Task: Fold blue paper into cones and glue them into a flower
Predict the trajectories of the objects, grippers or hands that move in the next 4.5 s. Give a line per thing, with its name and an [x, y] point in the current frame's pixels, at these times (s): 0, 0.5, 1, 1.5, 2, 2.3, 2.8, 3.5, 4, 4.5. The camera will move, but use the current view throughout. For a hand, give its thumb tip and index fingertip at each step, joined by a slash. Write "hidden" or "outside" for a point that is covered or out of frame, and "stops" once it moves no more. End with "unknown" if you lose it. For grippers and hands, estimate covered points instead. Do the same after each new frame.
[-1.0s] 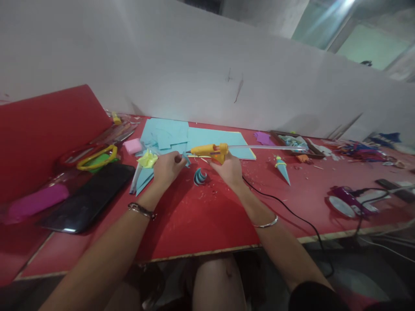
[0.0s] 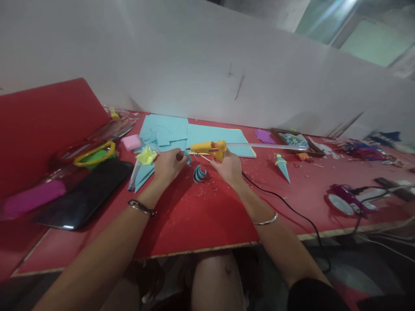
yellow hot glue gun: [213, 149] [214, 149] [213, 149] [213, 150] [213, 150] [212, 150] [212, 151] [233, 142] [273, 149] [272, 151]
small curled blue paper petal: [188, 157] [188, 158] [188, 157] [186, 155] [184, 152] stops
right hand: [213, 159]/[216, 150] [213, 159]/[216, 149] [212, 159]/[216, 149] [213, 160]/[216, 149] [214, 161]/[216, 148] [214, 161]/[216, 149] [212, 161]/[215, 149] [232, 152]/[236, 148] [269, 159]/[276, 157] [272, 163]/[280, 159]

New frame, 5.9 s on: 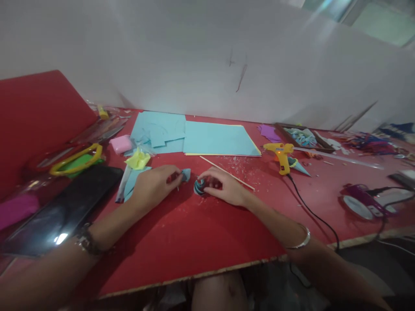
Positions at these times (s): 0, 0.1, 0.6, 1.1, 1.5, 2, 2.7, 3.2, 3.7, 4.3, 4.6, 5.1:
left hand: [181, 176]/[178, 179] [182, 178]/[178, 181] [183, 182]/[177, 188] [181, 179]/[176, 184] [184, 181]/[178, 187] [185, 182]/[180, 187] [186, 182]/[181, 188] [188, 184]/[185, 190] [187, 183]/[184, 190] [188, 185]/[183, 192] [188, 186]/[182, 193] [188, 186]/[184, 188]

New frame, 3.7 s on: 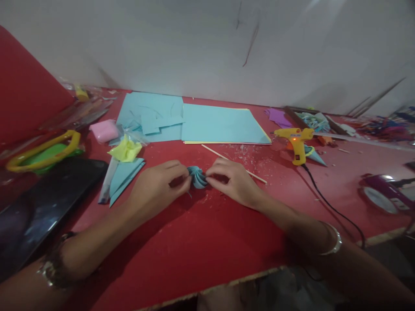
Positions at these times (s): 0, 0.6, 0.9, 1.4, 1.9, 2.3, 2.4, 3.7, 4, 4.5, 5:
small curled blue paper petal: [192, 173] [192, 174] [192, 175] [191, 174] [191, 176] [189, 183] [187, 184] [188, 194] [188, 194] [188, 193] [192, 184]
blue spiral paper flower: [198, 178] [199, 179] [198, 179] [198, 179] [199, 175] [197, 180] [197, 180] [197, 190] [198, 191] [198, 191] [202, 178]
left hand: [187, 177]/[183, 186] [189, 180]/[183, 188] [188, 181]/[181, 189] [188, 181]/[183, 183] [184, 183]/[189, 178] [191, 191]/[196, 178] [192, 191]/[195, 177] [198, 178]/[195, 181] [197, 177]/[194, 181] [195, 175]/[193, 179] [197, 192]/[196, 161]
right hand: [208, 179]/[205, 181] [207, 178]/[206, 181] [208, 178]/[206, 181] [206, 182]/[204, 181] [210, 181]/[209, 184] [209, 185]/[206, 187] [209, 186]/[204, 187] [206, 189]/[205, 191] [207, 189]/[204, 192] [207, 188]/[204, 191] [215, 178]/[211, 183]

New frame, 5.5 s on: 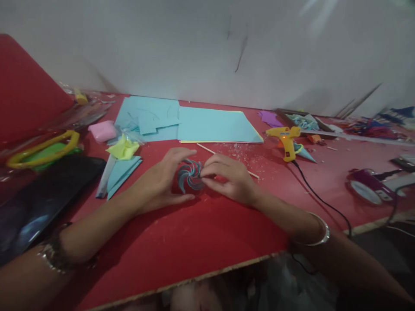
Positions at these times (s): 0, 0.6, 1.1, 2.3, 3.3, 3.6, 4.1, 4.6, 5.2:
small curled blue paper petal: [182, 178] [183, 179] [185, 171] [185, 194] stops
blue spiral paper flower: [192, 175] [192, 179] [194, 176] [206, 194] stops
folded blue paper cone: [121, 173] [121, 173] [121, 173] [109, 142] [200, 141] [195, 139] [199, 150] [209, 160] [206, 158]
left hand: [193, 193]/[197, 153] [193, 206]/[199, 161] [184, 177]/[180, 168] [120, 143]/[109, 165] [192, 147]/[191, 151] [195, 146]/[191, 142] [193, 154]/[191, 151] [193, 160]/[201, 159] [183, 162]/[189, 152]
right hand: [204, 179]/[201, 181] [201, 180]/[201, 181] [204, 173]/[202, 174] [218, 156]/[215, 163] [219, 156]/[209, 130] [215, 161]/[201, 131] [211, 169]/[200, 156] [204, 178]/[194, 150] [204, 166]/[201, 151]

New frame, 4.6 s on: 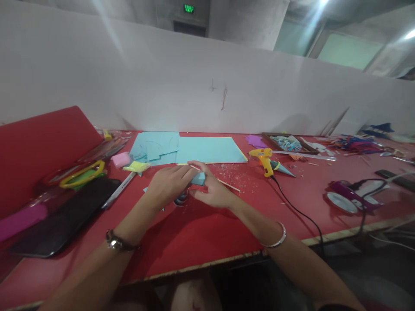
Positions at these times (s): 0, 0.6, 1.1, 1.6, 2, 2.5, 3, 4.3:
folded blue paper cone: [198, 178] [197, 177] [202, 170] [201, 171] [200, 171] [196, 173] [193, 172] [206, 169]
folded blue paper cone: [151, 190] [151, 190] [156, 190] [160, 191] [155, 179] [137, 202] stops
left hand: [185, 178]/[192, 178] [178, 180]/[184, 173] unknown
right hand: [191, 191]/[184, 171] [192, 182]/[190, 172] [199, 175]/[196, 174] [199, 176]/[199, 177] [198, 178]/[199, 179] [192, 187]/[184, 177] [195, 183]/[185, 171] [206, 168]/[204, 173]

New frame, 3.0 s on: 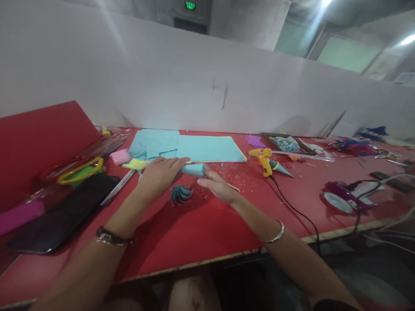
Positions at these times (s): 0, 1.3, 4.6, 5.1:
folded blue paper cone: [194, 170] [207, 167] [205, 171] [205, 171]
left hand: [182, 170]/[187, 161] [160, 170]/[145, 173] unknown
right hand: [196, 181]/[185, 169] [207, 166]/[204, 171] [205, 171]/[216, 177] [205, 171]/[216, 177]

